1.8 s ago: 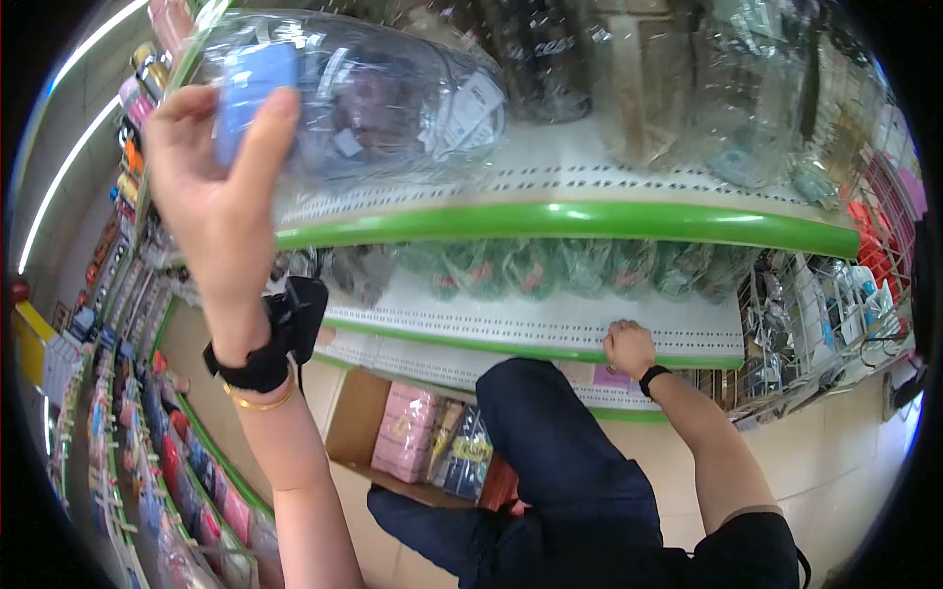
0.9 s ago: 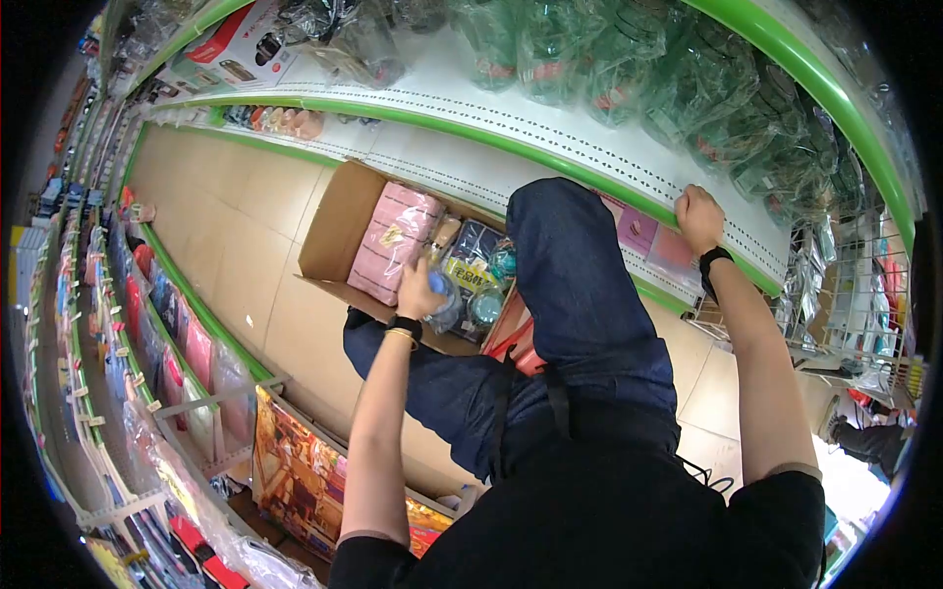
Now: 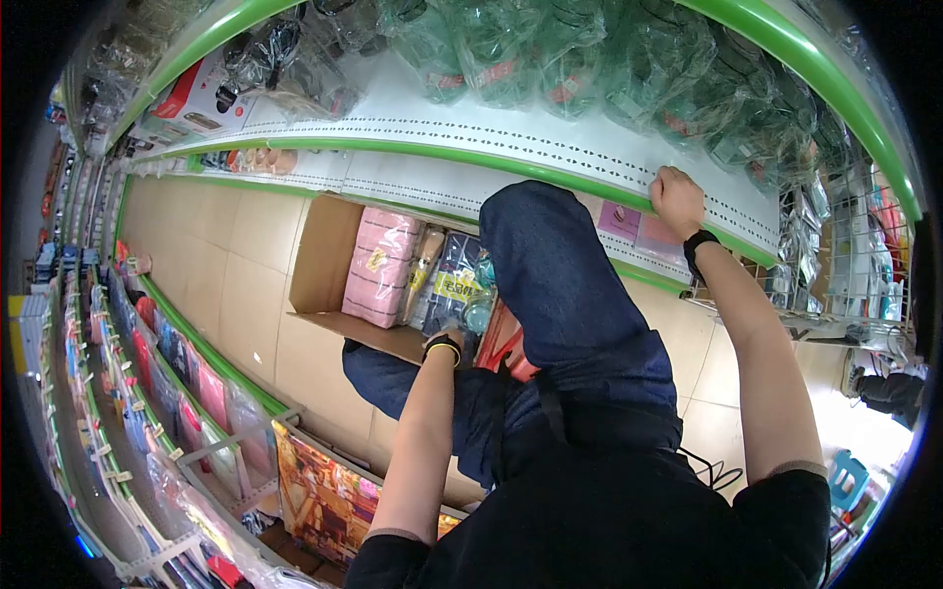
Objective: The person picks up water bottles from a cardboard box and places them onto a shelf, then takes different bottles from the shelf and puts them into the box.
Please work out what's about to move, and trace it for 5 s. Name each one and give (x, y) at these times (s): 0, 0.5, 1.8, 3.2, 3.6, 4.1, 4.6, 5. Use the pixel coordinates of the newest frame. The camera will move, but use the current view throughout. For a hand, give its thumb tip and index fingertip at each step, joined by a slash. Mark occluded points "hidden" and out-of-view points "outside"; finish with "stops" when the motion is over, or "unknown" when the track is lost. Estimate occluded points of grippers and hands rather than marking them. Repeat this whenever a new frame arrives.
left hand: (458, 341)/(454, 332) (392, 245)/(360, 206) unknown

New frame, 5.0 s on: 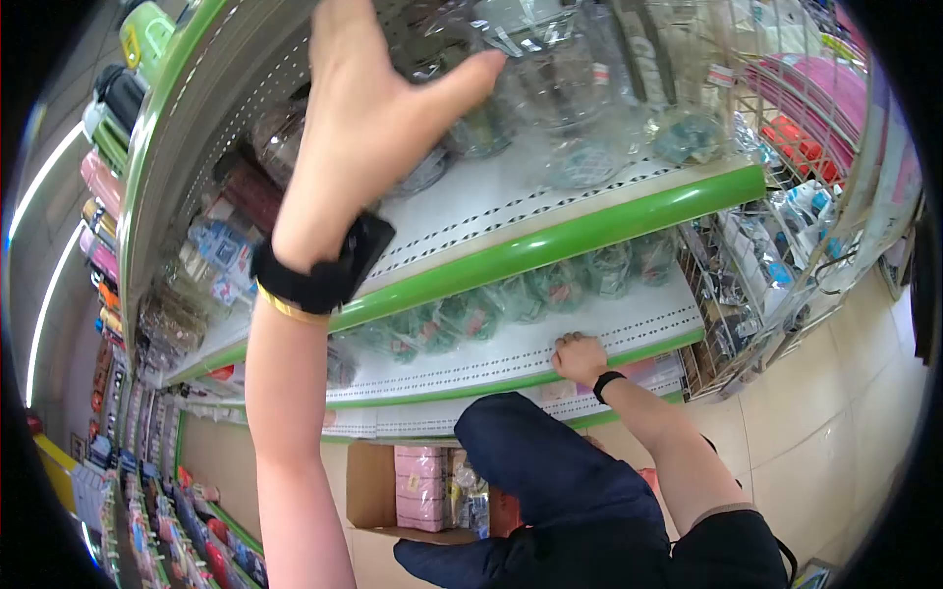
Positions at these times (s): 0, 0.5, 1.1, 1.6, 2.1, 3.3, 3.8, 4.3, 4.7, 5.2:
wrapped clear bottle with pale grey lid: (560, 81) (545, 88) (287, 416) (421, 490) (462, 504) hidden hidden hidden hidden (467, 506)
wrapped clear bottle with olive lid and strap: (670, 77) (670, 77) (670, 77) (670, 77) (670, 77) (670, 77) (680, 44) (620, 37) (363, 415) (373, 471)
left hand: (480, 50)/outside (542, 22)/(472, 13) (240, 437)/(198, 386) (418, 495)/(397, 476) (464, 509)/(445, 489) (361, 300)/(239, 278) outside (654, 25)/outside (259, 470)/(199, 401) (361, 481)/(339, 462)

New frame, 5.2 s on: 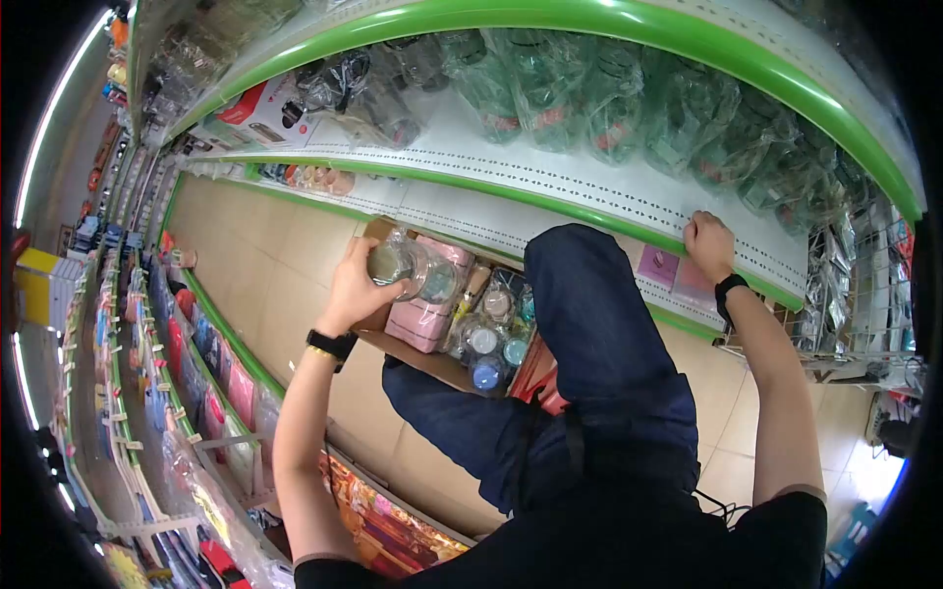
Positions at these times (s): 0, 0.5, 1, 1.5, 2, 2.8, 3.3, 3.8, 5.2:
wrapped clear bottle with olive lid and strap: (410, 268) (449, 279) (471, 287) (475, 281) (466, 276) (448, 267) stops
wrapped tan COOL bottle: outside outside outside outside outside outside outside hidden (445, 294)
left hand: (400, 280)/(378, 246) (458, 280)/(436, 255) (486, 290)/(464, 261) (488, 282)/(460, 260) (494, 284)/(458, 255) unknown

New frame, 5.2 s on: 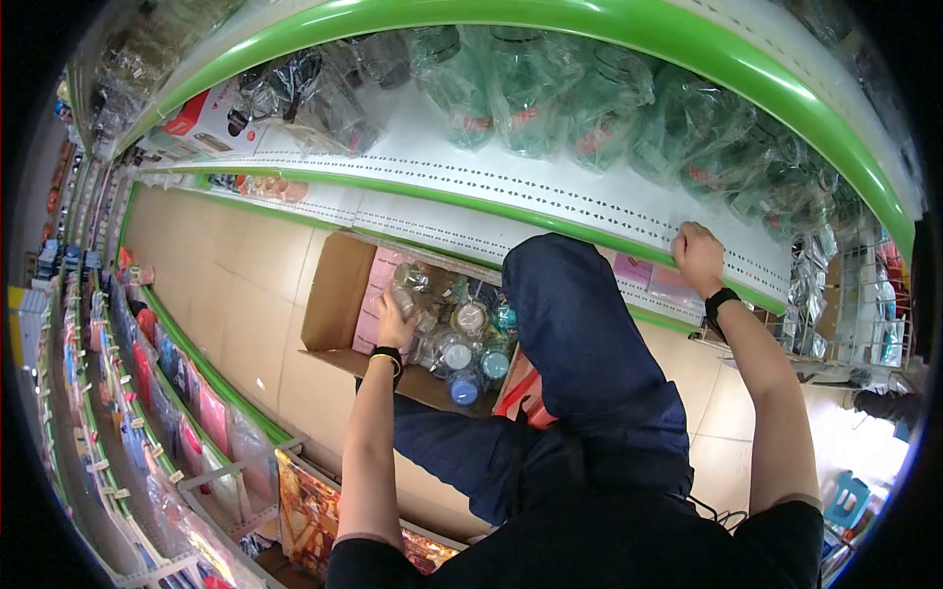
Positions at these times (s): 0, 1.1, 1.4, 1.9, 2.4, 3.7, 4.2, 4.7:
wrapped tan COOL bottle: (414, 309) (442, 301) stops

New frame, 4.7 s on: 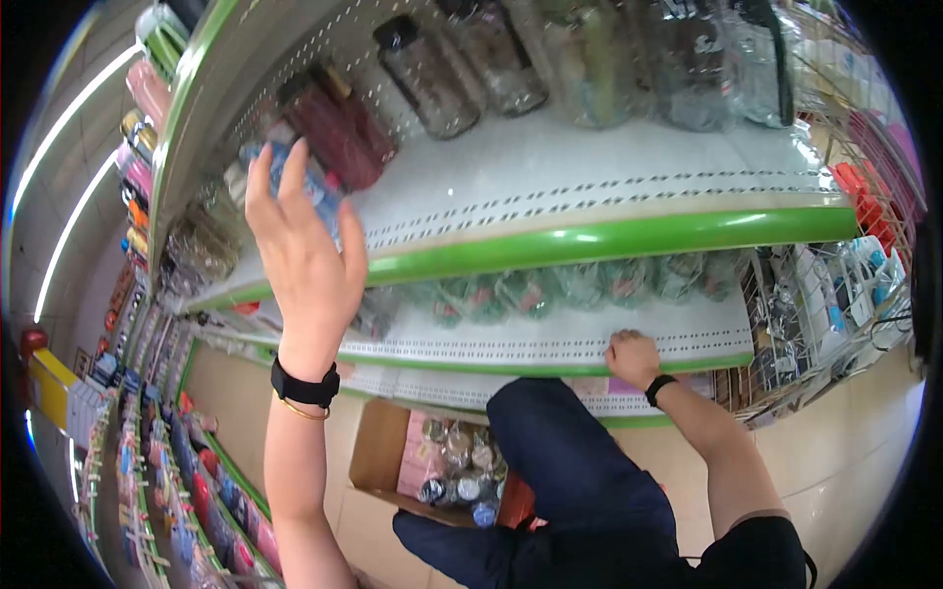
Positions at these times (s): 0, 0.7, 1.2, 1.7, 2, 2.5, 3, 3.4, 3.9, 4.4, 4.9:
wrapped olive green bottle: (592, 62) (580, 54) (462, 222) (343, 446) (390, 449) (409, 480) stops
wrapped black Success bottle: (690, 62) (690, 62) (690, 62) (690, 62) (690, 62) (690, 62) (690, 62) (690, 62) (687, 50) (664, 73) (326, 435)
left hand: (325, 202)/(283, 142) (579, 13)/outside (469, 331)/(425, 262) (342, 457)/(318, 440) (390, 454)/(371, 439) (418, 494)/(396, 475) (370, 378)/(334, 347) (591, 44)/outside (708, 10)/outside (667, 101)/(636, 5) (294, 449)/(267, 424)

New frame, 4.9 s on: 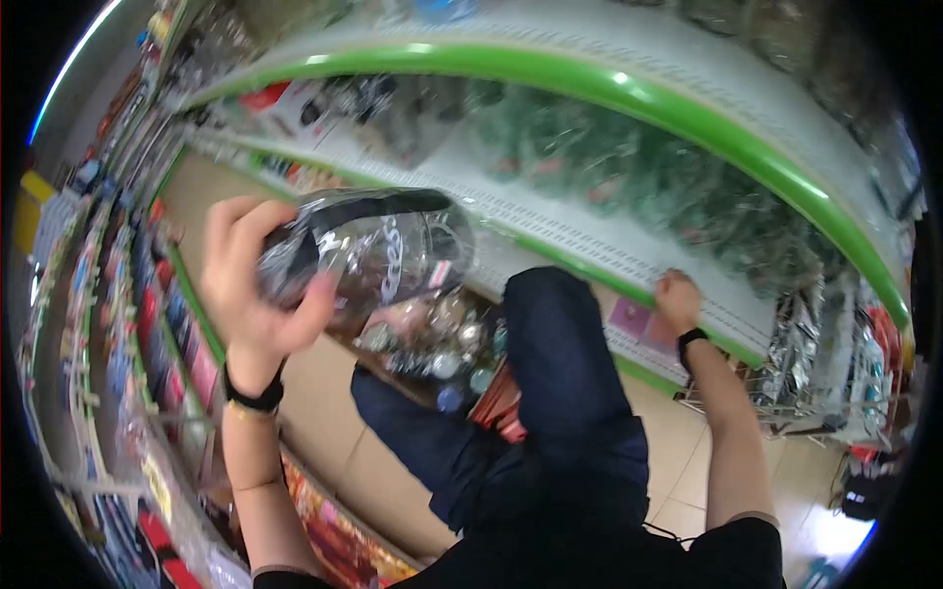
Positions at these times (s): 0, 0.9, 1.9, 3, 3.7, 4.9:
wrapped black Success bottle: (368, 258) (398, 316) stops
wrapped clear bottle with dark green lid and strap: hidden hidden hidden hidden (339, 306) (362, 330)
left hand: (318, 269)/(285, 216) (399, 326)/(386, 291) unknown

